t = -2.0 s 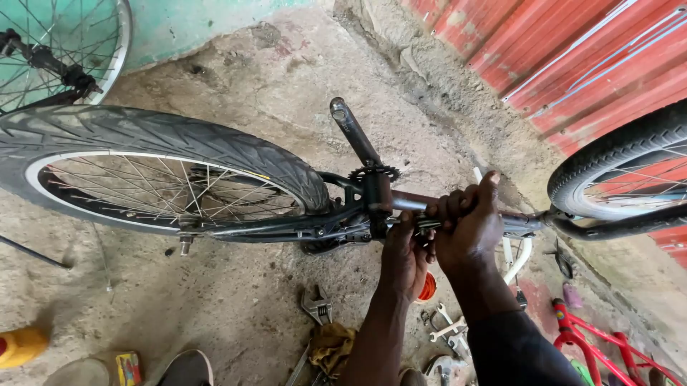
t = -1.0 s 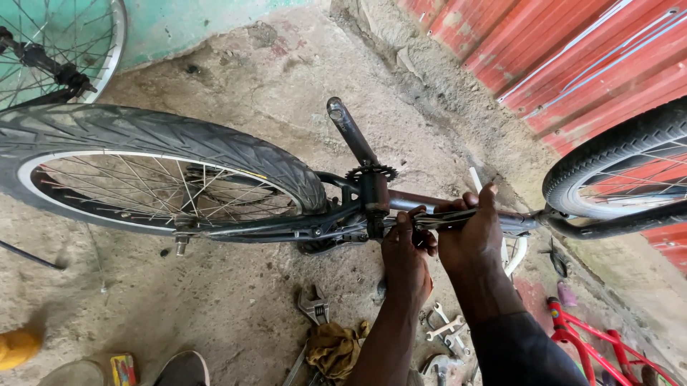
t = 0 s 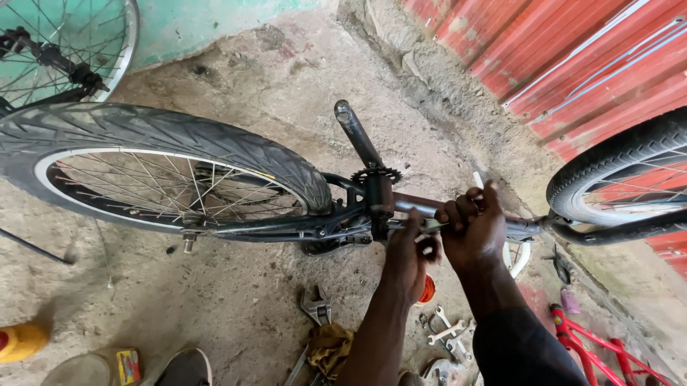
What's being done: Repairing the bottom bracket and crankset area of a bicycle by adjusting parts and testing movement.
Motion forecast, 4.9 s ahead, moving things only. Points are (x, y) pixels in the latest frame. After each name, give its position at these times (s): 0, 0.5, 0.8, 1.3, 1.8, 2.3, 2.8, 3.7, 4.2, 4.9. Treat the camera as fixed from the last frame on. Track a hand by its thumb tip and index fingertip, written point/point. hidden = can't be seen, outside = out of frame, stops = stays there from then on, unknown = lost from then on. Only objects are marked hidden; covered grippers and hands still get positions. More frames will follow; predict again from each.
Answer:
folding hex key multi-tool: (434, 227) (432, 224) (446, 222) (448, 215) (435, 229) (459, 226) (525, 229) (556, 298) (538, 311) (518, 317)
plain black crank arm: hidden (399, 242) (399, 242) (399, 242) (399, 242) (399, 242) (399, 242) (474, 270) (462, 273) (461, 276)
black crank arm with sprocket: (357, 135) (357, 135) (357, 135) (357, 135) (357, 135) (357, 135) (357, 135) (379, 131) (380, 135) (379, 140)
left hand: (411, 213)/(422, 225) (397, 215)/(431, 226) (424, 218)/(425, 216) (411, 211)/(416, 227) (396, 214)/(437, 232) (454, 230)/(452, 217) (524, 271)/(495, 184) (420, 219)/(417, 215) (417, 235)/(408, 224) (412, 232)/(407, 226)
right hand: (497, 184)/(476, 198) (495, 176)/(462, 203) (482, 195)/(483, 201) (496, 188)/(482, 200) (504, 171)/(472, 194) (500, 190)/(493, 194) (543, 206)/(507, 224) (575, 262)/(546, 253) (552, 281)/(519, 267) (531, 281)/(500, 269)

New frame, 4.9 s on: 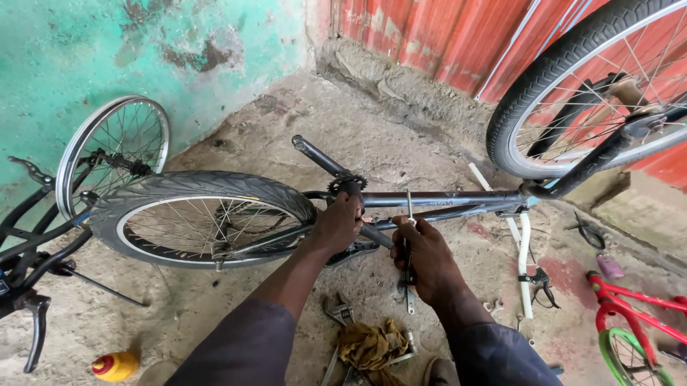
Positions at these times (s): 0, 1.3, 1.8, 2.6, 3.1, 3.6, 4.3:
folding hex key multi-tool: (407, 249) (400, 255) (358, 270) (367, 268) (336, 285) (340, 279) (344, 267)
plain black crank arm: (375, 234) (371, 232) (376, 235) (367, 231) (336, 234) (330, 237) (326, 236)
black crank arm with sprocket: (321, 159) (318, 159) (321, 155) (321, 159) (384, 167) (384, 165) (378, 163)
left hand: (361, 218)/(356, 215) (365, 210)/(359, 207) (354, 235)/(353, 257) (357, 222)/(351, 225) (327, 247)/(316, 237) (298, 246)/(289, 240) (291, 245)/(280, 240)
right hand: (402, 220)/(393, 220) (396, 220)/(387, 223) (366, 245)/(363, 250) (386, 240)/(386, 247) (357, 256)/(350, 261) (366, 246)/(362, 260) (361, 243)/(364, 253)

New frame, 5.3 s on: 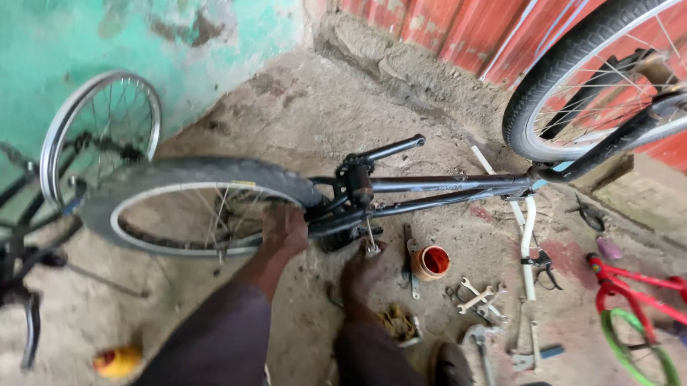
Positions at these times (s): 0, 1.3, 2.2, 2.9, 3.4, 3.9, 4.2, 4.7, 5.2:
folding hex key multi-tool: (371, 249) (380, 262) (359, 260) (394, 259) (394, 241) (373, 236) (368, 232) (378, 259) (363, 267)
left hand: (306, 239)/(300, 224) (293, 232)/(291, 236) (291, 238)/(287, 240) (290, 238)/(287, 238) (290, 235)/(286, 236) (291, 236)/(287, 237) (293, 235)/(286, 233) (290, 234)/(288, 238) (294, 239)/(289, 238)
right hand: (365, 245)/(365, 247) (363, 274)/(363, 261) (352, 274)/(342, 262) (384, 277)/(389, 260) (389, 270)/(387, 255) (382, 254)/(375, 252) (360, 243)/(367, 236) (394, 260)/(368, 257) (374, 260)/(376, 257)

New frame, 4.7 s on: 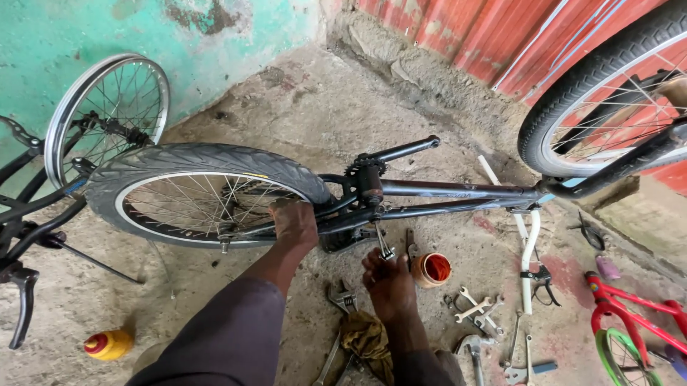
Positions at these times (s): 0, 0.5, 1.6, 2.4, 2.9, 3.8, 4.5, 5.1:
folding hex key multi-tool: (386, 253) (371, 260) (315, 325) stops
right hand: (406, 255)/(380, 251) (387, 254)/(389, 251) (376, 220)/(375, 228) (387, 222)/(367, 226) (389, 222)/(372, 228) (385, 218)/(375, 224) (390, 220)/(367, 228) (376, 224)/(383, 227)

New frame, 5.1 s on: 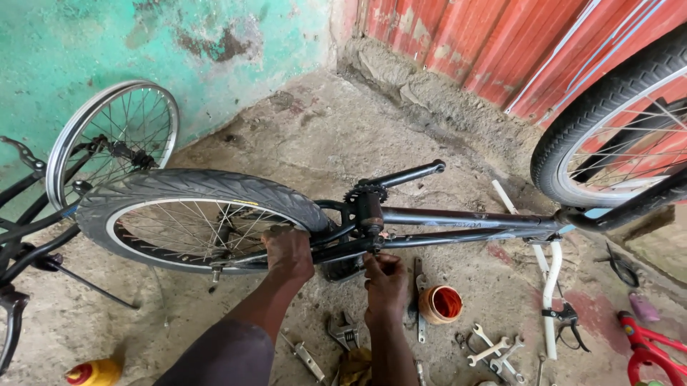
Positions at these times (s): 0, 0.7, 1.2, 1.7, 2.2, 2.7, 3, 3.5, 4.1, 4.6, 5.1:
right hand: (370, 256)/(377, 259) (390, 255)/(365, 257) (380, 256)/(370, 258) (373, 255)/(374, 264) (372, 255)/(366, 265) (386, 259)/(361, 262) (369, 255)/(372, 264) (372, 255)/(379, 260) (393, 260)/(365, 264) (386, 257)/(367, 265) (375, 254)/(367, 256)

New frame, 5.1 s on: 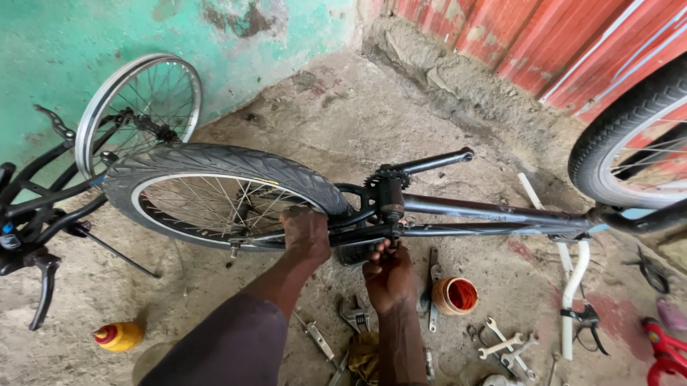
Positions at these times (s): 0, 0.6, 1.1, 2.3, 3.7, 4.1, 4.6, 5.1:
plain black crank arm: (356, 235) (364, 250) (412, 271) (420, 247) (379, 318) (412, 282) stops
left hand: (315, 239)/(312, 241) (313, 241)/(307, 242) (375, 249)/(363, 265) (372, 207)/(379, 235) (339, 227)/(315, 232) (338, 230)/(315, 235) (338, 230)/(318, 233) (346, 223)/(321, 230)
right hand: (399, 243)/(391, 245) (398, 240)/(396, 248) (395, 240)/(394, 252) (360, 242)/(372, 228) (414, 319)/(388, 311) (400, 328)/(395, 331) (396, 344)/(383, 341) (443, 369)/(434, 375)

